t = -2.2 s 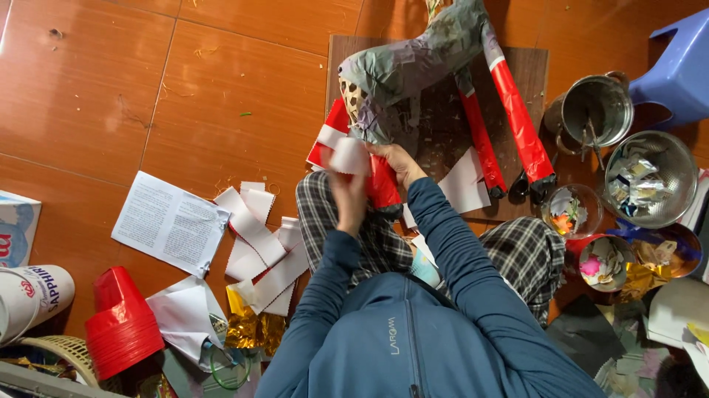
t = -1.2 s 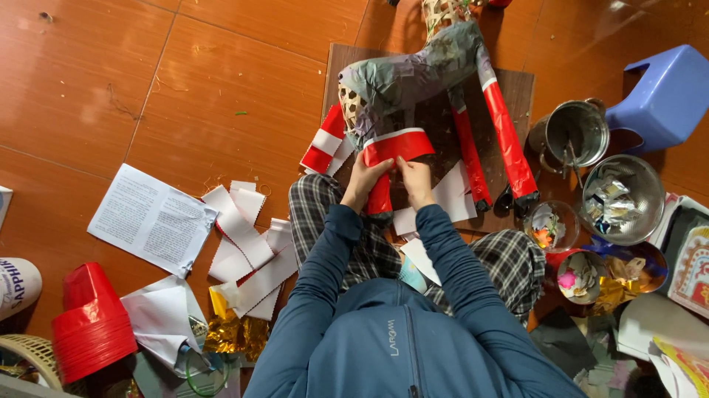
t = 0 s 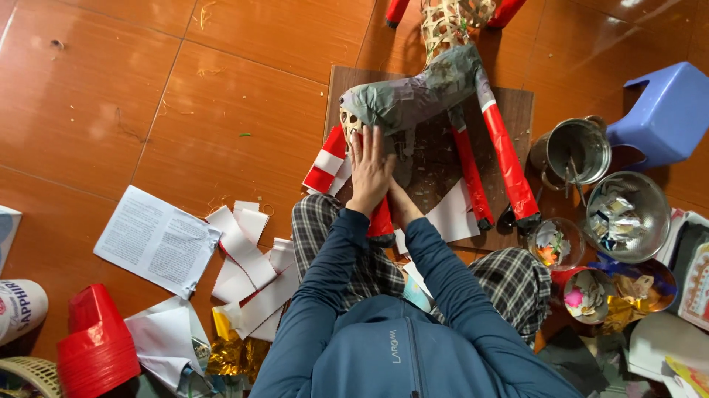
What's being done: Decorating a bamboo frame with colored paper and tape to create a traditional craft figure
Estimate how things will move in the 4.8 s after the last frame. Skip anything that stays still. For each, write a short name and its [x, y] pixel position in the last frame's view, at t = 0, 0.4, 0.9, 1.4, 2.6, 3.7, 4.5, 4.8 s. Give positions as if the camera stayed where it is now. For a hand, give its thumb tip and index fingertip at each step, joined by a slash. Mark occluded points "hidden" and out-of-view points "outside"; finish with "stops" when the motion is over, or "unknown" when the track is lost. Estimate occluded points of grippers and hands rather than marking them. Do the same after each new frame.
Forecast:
bamboo horse frame with grey body and red legs: [408, 99] [410, 101] [410, 110] [406, 120] [186, 198] [250, 174] [286, 149] [332, 154]
red and white paper strip: hidden [366, 147] [395, 160] [378, 171] hidden [264, 290] [355, 205] [424, 229]
long red and white paper strip: hidden hidden [522, 355] [522, 355] [522, 355] [522, 355] [477, 339] [486, 359]
left hand: [393, 154]/[375, 126] [368, 138]/[335, 127] [361, 144]/[344, 128] [350, 150]/[337, 139] [283, 292]/[254, 252] [289, 258]/[258, 219] [338, 268]/[338, 259] [396, 291]/[415, 267]
right hand: [383, 164]/[369, 171] [380, 162]/[365, 181] [380, 164]/[367, 184] [364, 203]/[369, 192] [316, 342]/[321, 269] [341, 255]/[355, 209] [430, 291]/[433, 268] [402, 279]/[410, 282]

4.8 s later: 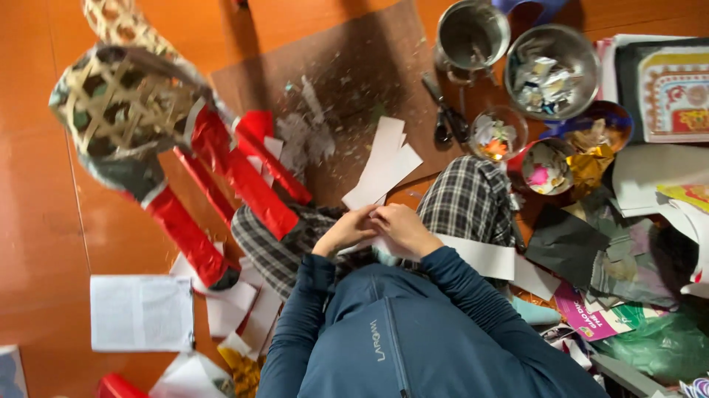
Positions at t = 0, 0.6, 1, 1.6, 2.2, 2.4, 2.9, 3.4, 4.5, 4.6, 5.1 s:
long red and white paper strip: [460, 252] [403, 202] [419, 214] [468, 228] [496, 232] [501, 225] [378, 221] [366, 184] [360, 163] [357, 163] [351, 162]
red and white paper strip: hidden hidden hidden hidden [374, 236] [364, 226] hidden hidden [369, 188] [369, 190] [340, 130]
thin glue brush: hidden hidden hidden hidden hidden hidden hidden hidden [481, 72] [470, 86] [445, 86]
left hand: [374, 237]/[381, 207] [315, 207]/[315, 184] [372, 215]/[369, 185] [381, 231]/[376, 234] [383, 231]/[377, 235] [363, 214]/[369, 221] [360, 193]/[368, 193] [370, 208]/[344, 172] [358, 195]/[342, 190] [359, 197]/[343, 192] [352, 194]/[348, 193]
right hand: [374, 223]/[383, 224] [434, 199]/[431, 194] [405, 208]/[403, 208] [385, 225]/[382, 227] [399, 200]/[407, 215] [398, 191]/[404, 202] [318, 313]/[327, 313] [365, 202]/[369, 193] [487, 102]/[483, 93] [471, 110]/[472, 97] [456, 117]/[446, 114]

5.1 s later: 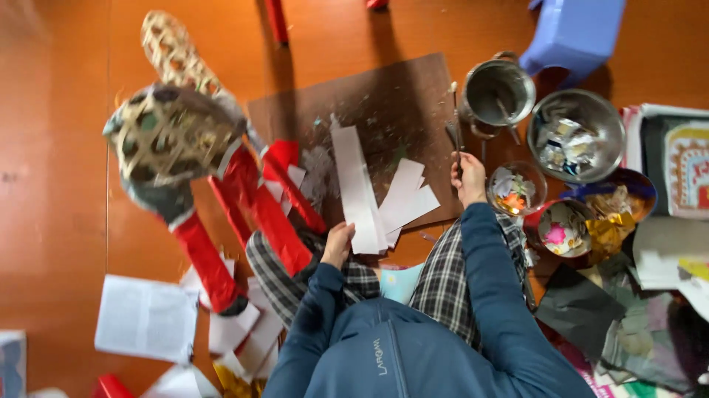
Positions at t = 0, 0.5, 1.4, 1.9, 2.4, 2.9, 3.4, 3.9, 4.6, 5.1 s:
long red and white paper strip: [356, 188] [359, 179] [350, 158] [361, 208] [361, 208] [362, 212] [367, 185] [272, 259] [249, 158] [249, 147]
thin glue brush: [455, 124] [354, 143] [384, 248] [366, 176] [364, 178] [477, 134] hidden hidden hidden hidden
left hand: [355, 217]/[351, 215] [363, 220]/[359, 214] [350, 199]/[351, 199] [356, 247]/[358, 246] [354, 250]/[358, 251] [360, 250]/[363, 237] [363, 219]/[360, 191] [174, 290]/[181, 274] [200, 199]/[204, 204] [184, 193]/[179, 193]
right hand: [463, 154]/[454, 151] [380, 163]/[369, 152] [410, 261]/[399, 248] [384, 202]/[375, 189] [383, 200]/[375, 185] [484, 129]/[478, 131] [378, 225]/[373, 212] [344, 300]/[335, 293] [249, 133]/[256, 138] [267, 123]/[265, 122]

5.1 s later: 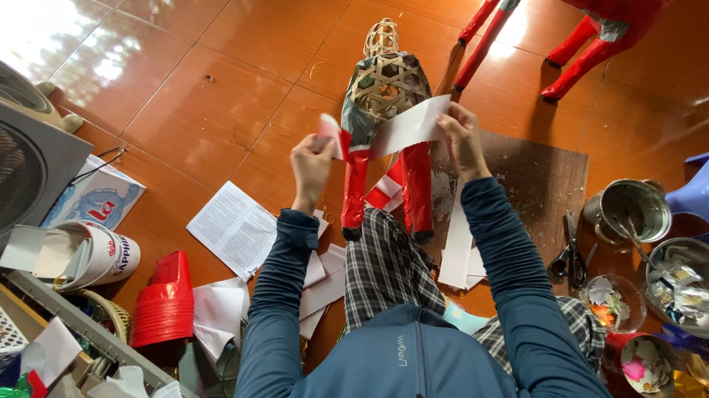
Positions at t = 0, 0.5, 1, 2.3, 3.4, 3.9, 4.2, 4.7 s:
bamboo horse frame with grey body and red legs: [385, 94] [385, 94] [376, 96] [372, 101] [369, 96] [378, 101] stops
long red and white paper strip: [390, 133] [385, 134] [395, 142] [340, 131] [342, 133] [326, 154] stops
red and white paper strip: [458, 238] [458, 238] [458, 238] [458, 238] [458, 238] [468, 200] [463, 198] [463, 226]
left hand: [334, 142]/[330, 140] [385, 150]/[377, 135] [370, 127]/[372, 133] [321, 121]/[326, 122] [317, 104]/[327, 112] [403, 230]/[410, 226] [458, 258]/[442, 234] [453, 277]/[433, 254]
right hand: [437, 114]/[433, 114] [413, 124]/[416, 132] [414, 135]/[414, 142] [364, 138]/[360, 112] [366, 139]/[357, 104] [470, 246]/[476, 239] [457, 258]/[467, 248] [493, 213]/[513, 191]

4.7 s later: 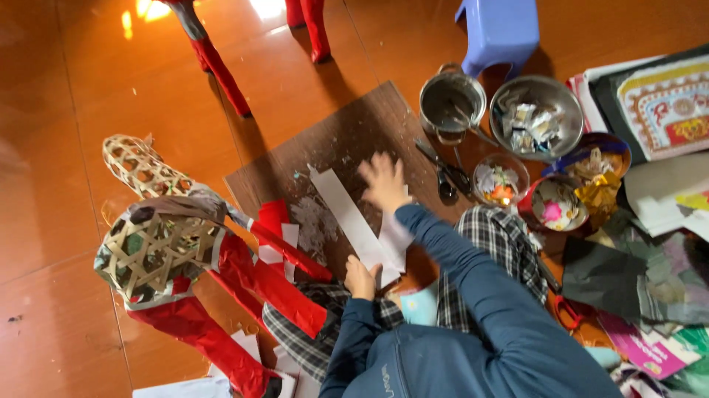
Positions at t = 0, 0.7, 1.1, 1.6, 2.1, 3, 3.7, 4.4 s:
red and white paper strip: [352, 223] [345, 225] [345, 219] [346, 211] [335, 190] [362, 234] [361, 240] [346, 235]
thin glue brush: hidden [430, 131] [421, 139] [323, 181] [373, 258] [349, 206] [368, 211] hidden
left hand: [383, 262]/[355, 258] [364, 258]/[351, 258] [354, 248]/[352, 244] [370, 250]/[364, 244] [360, 240]/[359, 236] [372, 273]/[374, 269] [372, 277]/[374, 274] [352, 253]/[360, 245]
right hand: [365, 192]/[363, 165] [440, 155]/[440, 152] [434, 161]/[424, 166] [355, 188]/[341, 178] [408, 269]/[399, 261] [373, 222]/[360, 212] [383, 222]/[370, 211] [430, 130]/[425, 135]

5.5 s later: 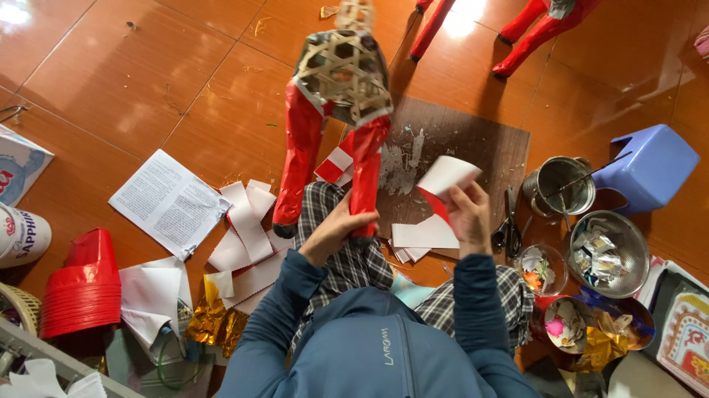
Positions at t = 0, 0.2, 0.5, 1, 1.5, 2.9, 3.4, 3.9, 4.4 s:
bamboo horse frame with grey body and red legs: [341, 77] [348, 88] [357, 87] stops
red and white paper strip: [372, 128] [373, 144] [377, 148] [377, 148] hidden hidden hidden hidden hidden
red and white paper strip: [445, 180] [410, 171] [407, 174] [408, 146] [359, 136] [391, 134] [373, 137] [368, 135] [377, 138]
left hand: [378, 215]/[369, 191] [351, 200]/[363, 197] [367, 174]/[393, 172] [361, 151]/[370, 166] [360, 131]/[371, 159] [383, 163]/[397, 132] [388, 164]/[392, 134] [387, 164]/[390, 132] [382, 168]/[393, 138]
right hand: [452, 189]/[457, 175] [417, 178]/[420, 164] [418, 188]/[419, 174] [407, 152]/[404, 136] [379, 136]/[374, 143] [407, 135]/[403, 131] [395, 123]/[391, 132] [385, 121]/[376, 117] [401, 124]/[395, 107]

